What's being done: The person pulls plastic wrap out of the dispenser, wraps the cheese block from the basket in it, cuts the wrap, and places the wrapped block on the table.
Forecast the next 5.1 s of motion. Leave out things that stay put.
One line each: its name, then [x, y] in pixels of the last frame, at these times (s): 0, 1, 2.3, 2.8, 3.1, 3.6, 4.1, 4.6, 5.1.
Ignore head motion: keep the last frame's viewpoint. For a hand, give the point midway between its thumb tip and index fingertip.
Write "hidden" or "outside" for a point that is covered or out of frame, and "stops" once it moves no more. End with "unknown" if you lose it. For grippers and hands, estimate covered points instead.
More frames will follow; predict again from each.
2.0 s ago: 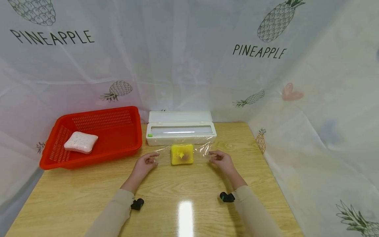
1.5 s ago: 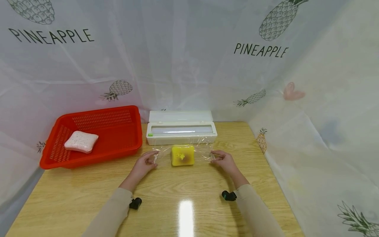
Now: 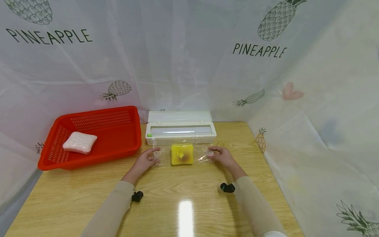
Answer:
green slide cutter: [149, 135] [149, 135] [149, 135] [149, 136] [150, 135] [154, 135] [160, 135] [167, 134] [183, 134]
left hand: [159, 156] [158, 159] [152, 141] stops
right hand: [210, 154] [212, 155] [155, 135] [148, 136] [151, 136] [154, 136] [160, 136] [167, 136] [183, 135]

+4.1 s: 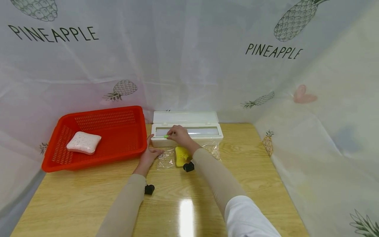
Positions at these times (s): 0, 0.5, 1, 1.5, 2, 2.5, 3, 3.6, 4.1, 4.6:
green slide cutter: [166, 136] [173, 136] [189, 136] [203, 135] [208, 135] [219, 135] [219, 135] [222, 135] stops
left hand: [157, 143] [158, 143] [158, 143] [157, 143] [157, 143] [157, 143] [157, 143] [157, 143] [155, 146] [154, 154]
right hand: [166, 138] [173, 137] [189, 137] [203, 137] [209, 136] [219, 136] [220, 136] [224, 135] [225, 142] [222, 151]

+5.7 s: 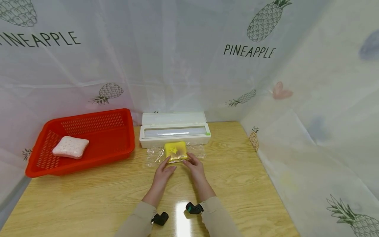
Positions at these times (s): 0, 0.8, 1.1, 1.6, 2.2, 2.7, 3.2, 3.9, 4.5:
yellow cheese block: [176, 152] [171, 155] [169, 159] [169, 162] [172, 166] stops
clear plastic wrap sheet: [176, 153] [171, 155] [170, 160] [171, 170] [173, 172] stops
left hand: [173, 164] [167, 162] [162, 162] [160, 161] [164, 163] [162, 169] [162, 183] [165, 200] [169, 203]
right hand: [186, 159] [192, 168] [198, 168] [190, 162] [182, 161] [184, 168] [187, 178] [185, 195] [186, 200]

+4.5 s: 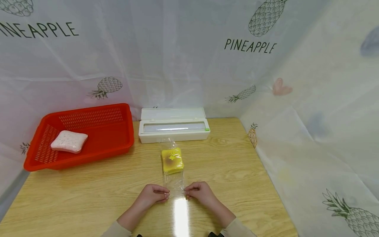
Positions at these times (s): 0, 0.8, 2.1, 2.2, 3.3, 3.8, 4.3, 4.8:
yellow cheese block: [172, 161] [172, 161] [172, 161] [172, 161] [172, 161] [171, 161] [167, 164] [168, 178]
clear plastic wrap sheet: [173, 169] [173, 161] [173, 157] [173, 157] [172, 159] [171, 159] [169, 162] [170, 177]
left hand: [169, 197] [167, 176] [165, 155] [165, 156] [166, 162] [166, 162] [162, 161] [167, 171]
right hand: [186, 195] [186, 175] [181, 154] [182, 154] [181, 157] [178, 162] [179, 163] [173, 167]

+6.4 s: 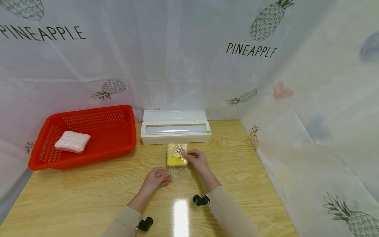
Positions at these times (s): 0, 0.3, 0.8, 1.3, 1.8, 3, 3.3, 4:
clear plastic wrap sheet: [177, 162] [175, 161] [176, 162] [175, 161] [176, 162] [176, 161] [176, 155] [176, 150]
left hand: [168, 176] [170, 178] [168, 182] [169, 181] [169, 182] [170, 175] [170, 165] [170, 149]
right hand: [186, 157] [183, 156] [185, 154] [184, 168] [184, 179] [185, 175] [185, 164] [185, 148]

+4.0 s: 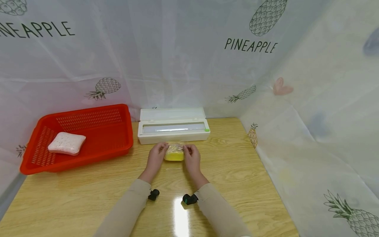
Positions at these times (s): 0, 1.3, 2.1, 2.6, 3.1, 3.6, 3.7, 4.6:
yellow cheese block: [174, 152] [175, 154] [177, 154] [178, 157] [179, 161] [183, 163] [185, 163] [213, 158]
clear plastic wrap sheet: [174, 150] [175, 154] [177, 154] [178, 157] [179, 161] [183, 163] [185, 163] [213, 158]
left hand: [168, 149] [168, 153] [166, 150] [170, 156] [171, 162] [175, 164] [178, 164] [204, 159]
right hand: [184, 148] [182, 153] [181, 156] [185, 150] [184, 153] [191, 166] [194, 165] [219, 159]

